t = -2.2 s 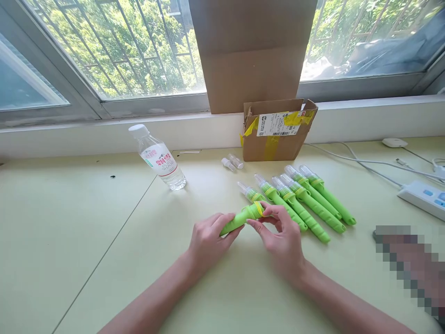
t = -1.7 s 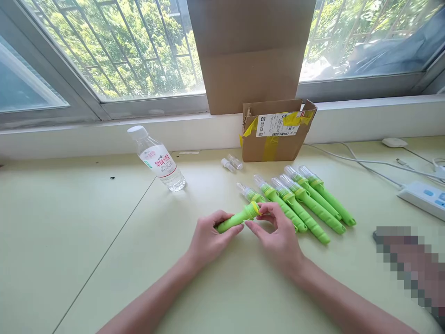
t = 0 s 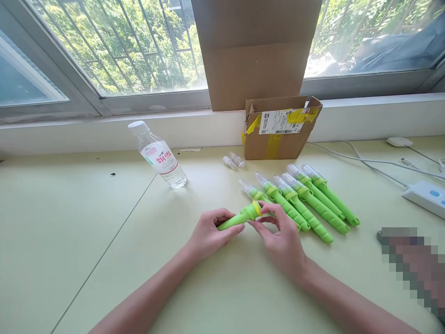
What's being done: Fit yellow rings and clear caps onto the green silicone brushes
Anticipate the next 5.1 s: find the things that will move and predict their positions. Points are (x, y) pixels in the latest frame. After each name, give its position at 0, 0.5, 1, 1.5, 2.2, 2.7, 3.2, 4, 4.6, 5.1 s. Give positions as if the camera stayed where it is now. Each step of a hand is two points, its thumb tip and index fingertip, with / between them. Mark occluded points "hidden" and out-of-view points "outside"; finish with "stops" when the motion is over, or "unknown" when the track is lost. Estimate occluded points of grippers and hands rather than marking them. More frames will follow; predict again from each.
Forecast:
left hand: (243, 227)/(239, 227) (237, 224)/(237, 219) (242, 227)/(236, 222) (243, 224)/(238, 225) (242, 222)/(237, 226) (241, 222)/(236, 226) (242, 220)/(238, 226) (244, 226)/(238, 218) (242, 225)/(238, 219) (241, 222)/(237, 221)

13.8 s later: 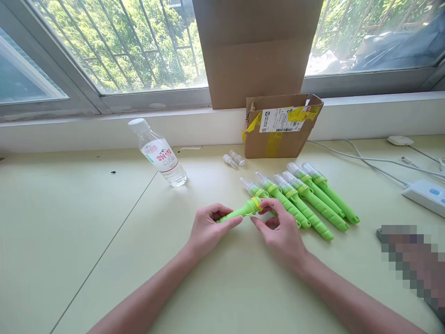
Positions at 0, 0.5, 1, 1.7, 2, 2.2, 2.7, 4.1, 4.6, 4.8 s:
left hand: (242, 218)/(235, 219) (243, 225)/(237, 212) (241, 219)/(236, 214) (241, 215)/(237, 216) (244, 223)/(236, 210) (242, 219)/(236, 214) (242, 215)/(237, 216) (242, 217)/(234, 215) (244, 219)/(234, 206) (245, 222)/(235, 207)

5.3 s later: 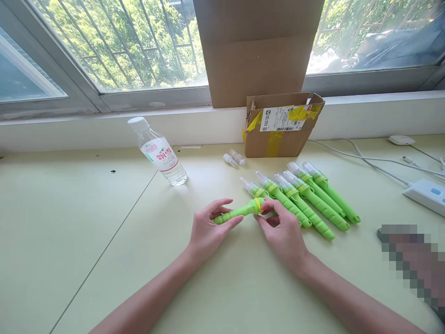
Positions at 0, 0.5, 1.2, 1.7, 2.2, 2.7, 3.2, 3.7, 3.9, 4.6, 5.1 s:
left hand: (243, 218)/(234, 202) (242, 217)/(236, 206) (243, 223)/(237, 209) (242, 219)/(236, 213) (243, 216)/(237, 214) (245, 223)/(237, 212) (242, 219)/(238, 216) (240, 216)/(238, 220) stops

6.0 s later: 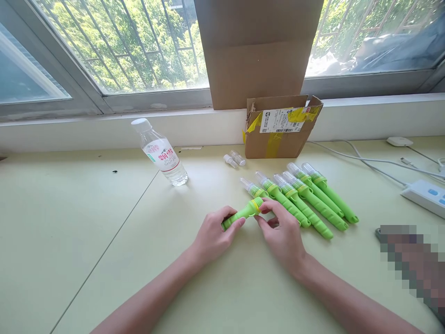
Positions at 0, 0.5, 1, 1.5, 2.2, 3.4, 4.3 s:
left hand: (244, 220)/(239, 225) (244, 224)/(237, 218) (242, 218)/(235, 210) (242, 219)/(235, 209) (245, 222)/(236, 208) (241, 214)/(237, 208) (243, 215)/(240, 215)

